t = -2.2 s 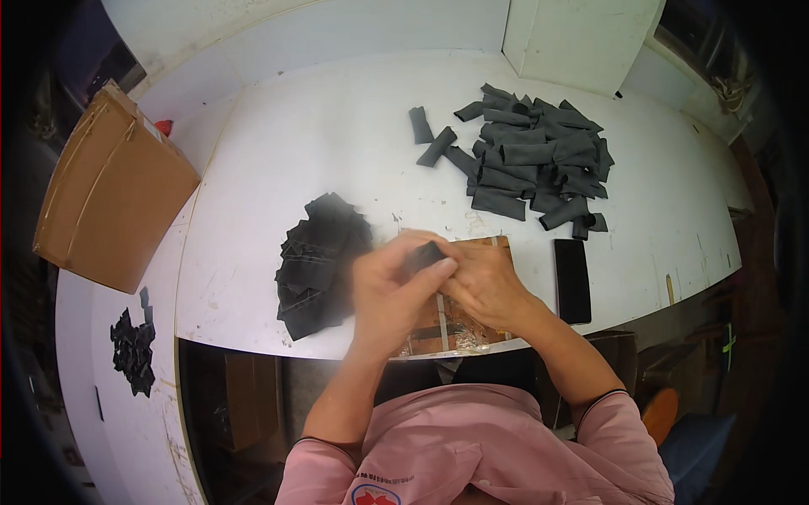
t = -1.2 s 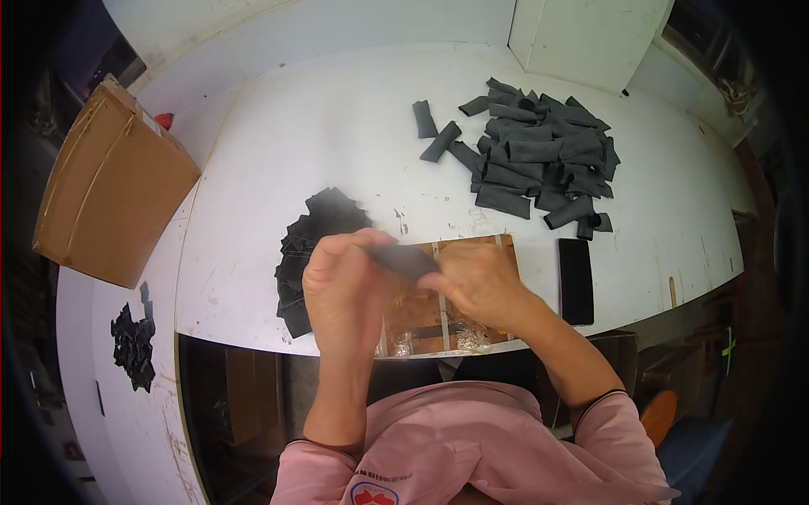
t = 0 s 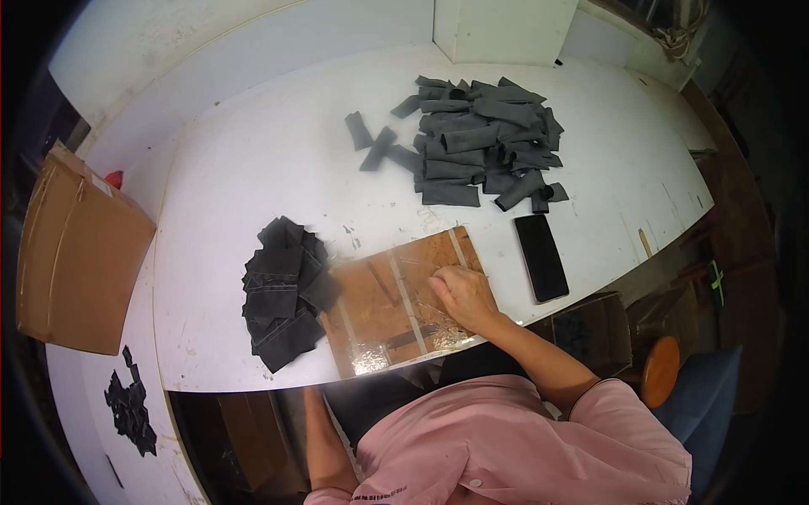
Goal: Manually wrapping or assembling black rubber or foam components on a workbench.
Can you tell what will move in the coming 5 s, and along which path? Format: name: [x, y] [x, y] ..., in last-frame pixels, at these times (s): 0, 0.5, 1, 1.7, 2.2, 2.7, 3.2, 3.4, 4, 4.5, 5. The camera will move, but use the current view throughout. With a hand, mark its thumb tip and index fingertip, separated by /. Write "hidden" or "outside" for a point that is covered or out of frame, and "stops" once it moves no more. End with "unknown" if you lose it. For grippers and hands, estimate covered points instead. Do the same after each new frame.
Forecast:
left hand: [304, 361]/[305, 355] [296, 357]/[302, 352] [305, 358]/[315, 354] [309, 375]/[322, 369] [318, 344]/[329, 335] [329, 337]/[338, 330] [338, 323]/[343, 321] [343, 325]/[347, 324] [329, 398]/[330, 392] [298, 277]/[287, 273] [291, 269]/[287, 272]

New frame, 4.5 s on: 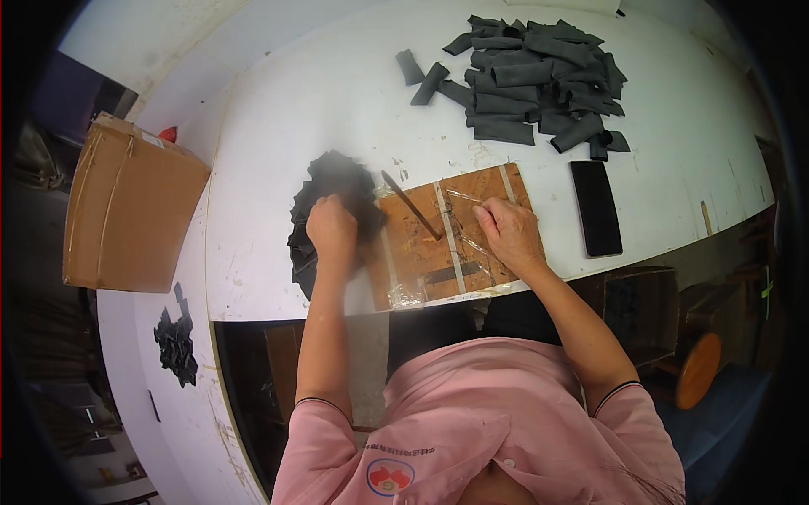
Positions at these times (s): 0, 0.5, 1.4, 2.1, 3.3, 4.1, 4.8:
dark grey fabric sleeve: hidden hidden [383, 225] [394, 267] [437, 250] [426, 266] [427, 285]
dark grey fabric sleeve: hidden hidden [417, 223] [396, 225] stops
left hand: [348, 207]/[337, 202] [342, 198]/[338, 202] [416, 258]/[401, 233] [371, 281]/[373, 284] [427, 284]/[423, 281] [412, 270]/[410, 259] [414, 303]/[393, 265]
right hand: [482, 210]/[491, 215] [482, 211]/[490, 216] [482, 212]/[489, 217] [466, 252]/[477, 252] [436, 286]/[440, 273] [436, 264]/[440, 277] [437, 286]/[446, 290]

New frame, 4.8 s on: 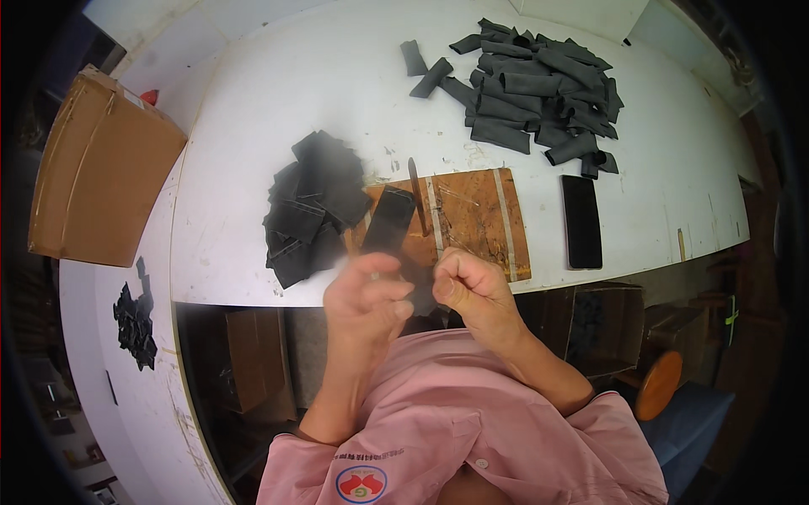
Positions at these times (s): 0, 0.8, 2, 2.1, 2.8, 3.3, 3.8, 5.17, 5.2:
dark grey fabric sleeve: [420, 284] [410, 266] [421, 212] [409, 204] [403, 186] [424, 196] [414, 208] hidden hidden
left hand: [406, 303]/[384, 260] [392, 244]/[393, 229] [406, 210]/[403, 192] [396, 201]/[389, 181] [414, 187]/[409, 179] [436, 197]/[426, 184] [407, 190]/[405, 165] [385, 206]/[376, 207] [384, 207]/[378, 208]
right hand: [431, 286]/[438, 291] [423, 239]/[443, 231] [413, 190]/[422, 209] [413, 188]/[420, 208] [416, 209]/[434, 200] [419, 216]/[429, 207] [415, 231]/[432, 204] [452, 225]/[452, 238] [448, 240]/[450, 249]

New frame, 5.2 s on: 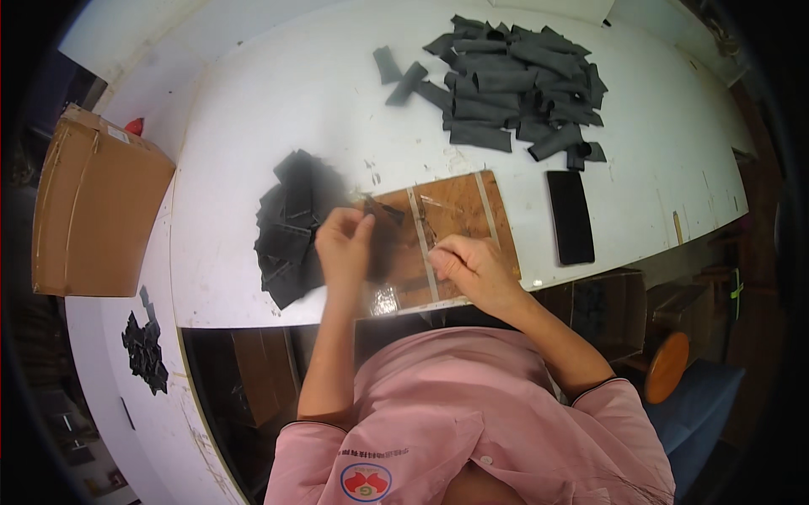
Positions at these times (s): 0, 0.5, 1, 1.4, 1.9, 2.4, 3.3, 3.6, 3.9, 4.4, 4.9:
dark grey fabric sleeve: [383, 235] [416, 279] [436, 280] [433, 283] [429, 280] [392, 281] [400, 266] [402, 262] [423, 307] [363, 199] [372, 186]
left hand: [369, 220]/[362, 222] [377, 277]/[383, 257] [391, 307]/[398, 303] [389, 307]/[395, 307] [390, 306]/[395, 302] [390, 298]/[387, 295] [400, 294]/[392, 273] [385, 282]/[379, 260] [409, 319]/[415, 268] [329, 199]/[338, 159] [338, 194]/[347, 168]
right hand: [430, 252]/[435, 258] [426, 281]/[426, 298] [454, 275]/[457, 293] [451, 273]/[457, 291] [448, 272]/[450, 290] [432, 295]/[442, 282] [422, 288]/[418, 287] [417, 273]/[420, 285] [427, 269]/[424, 278] [371, 165]/[385, 195] [379, 176]/[393, 204]

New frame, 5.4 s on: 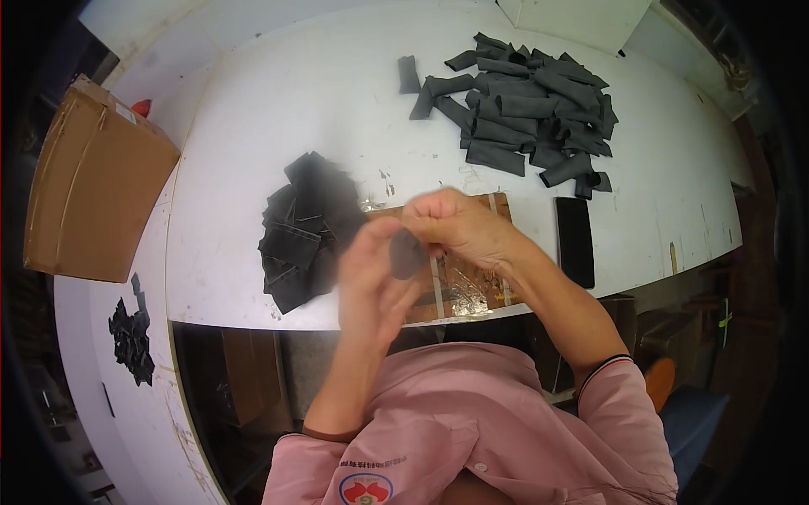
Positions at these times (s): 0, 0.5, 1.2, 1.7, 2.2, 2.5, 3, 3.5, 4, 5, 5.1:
dark grey fabric sleeve: [406, 254] [422, 239] [424, 234] [438, 235] [414, 237] [389, 238] [391, 235] [534, 60] [516, 92] stops
dark grey fabric sleeve: hidden hidden hidden hidden hidden hidden hidden [301, 176] [309, 177] [462, 354] [458, 357]
left hand: [391, 252]/[393, 221] [405, 238]/[402, 227] [441, 239]/[434, 230] [440, 240]/[434, 237] [394, 231]/[390, 211] [344, 227]/[351, 225] [365, 229]/[370, 215] [308, 189]/[288, 182] [292, 191]/[290, 190] [432, 331]/[433, 327] [432, 339]/[429, 339]
right hand: [400, 221]/[416, 244] [427, 238]/[422, 228] [419, 257]/[419, 232] [416, 257]/[421, 247] [408, 258]/[416, 231] [402, 259]/[426, 248] [406, 260]/[431, 250] [527, 88]/[489, 139] [453, 262]/[450, 282] [458, 338]/[469, 333] [458, 342]/[468, 334]

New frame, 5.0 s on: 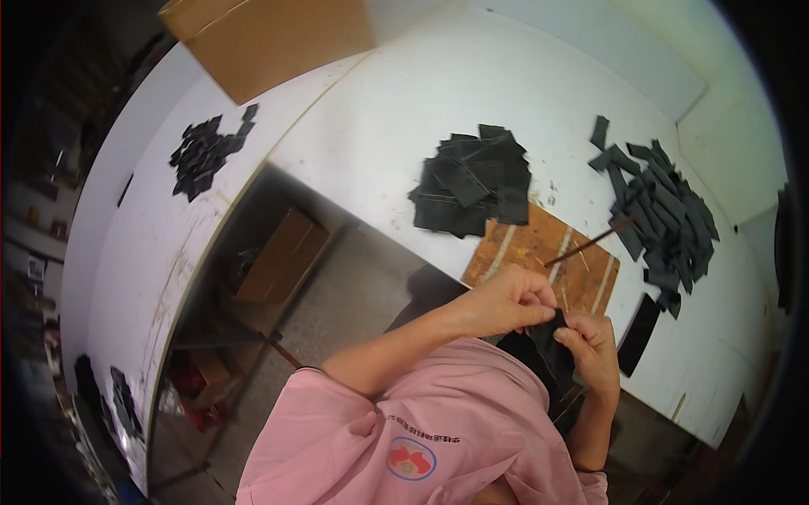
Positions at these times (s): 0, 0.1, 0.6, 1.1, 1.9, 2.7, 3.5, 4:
dark grey fabric sleeve: [551, 347] [545, 349] [567, 275] [571, 268] [576, 333] [565, 201] [570, 220] [591, 230]
left hand: [549, 312]/[549, 311] [542, 320]/[539, 318] [556, 290]/[553, 286] [559, 293]/[563, 281] [570, 355]/[598, 310] [558, 196]/[584, 185] [567, 227]/[564, 223] [609, 256]/[600, 250]
right hand: [555, 333]/[561, 335] [550, 337]/[558, 337] [565, 300]/[568, 295] [573, 293]/[572, 289] [587, 309]/[581, 312] [594, 201]/[586, 222] [566, 248]/[580, 246] [572, 253]/[575, 257]

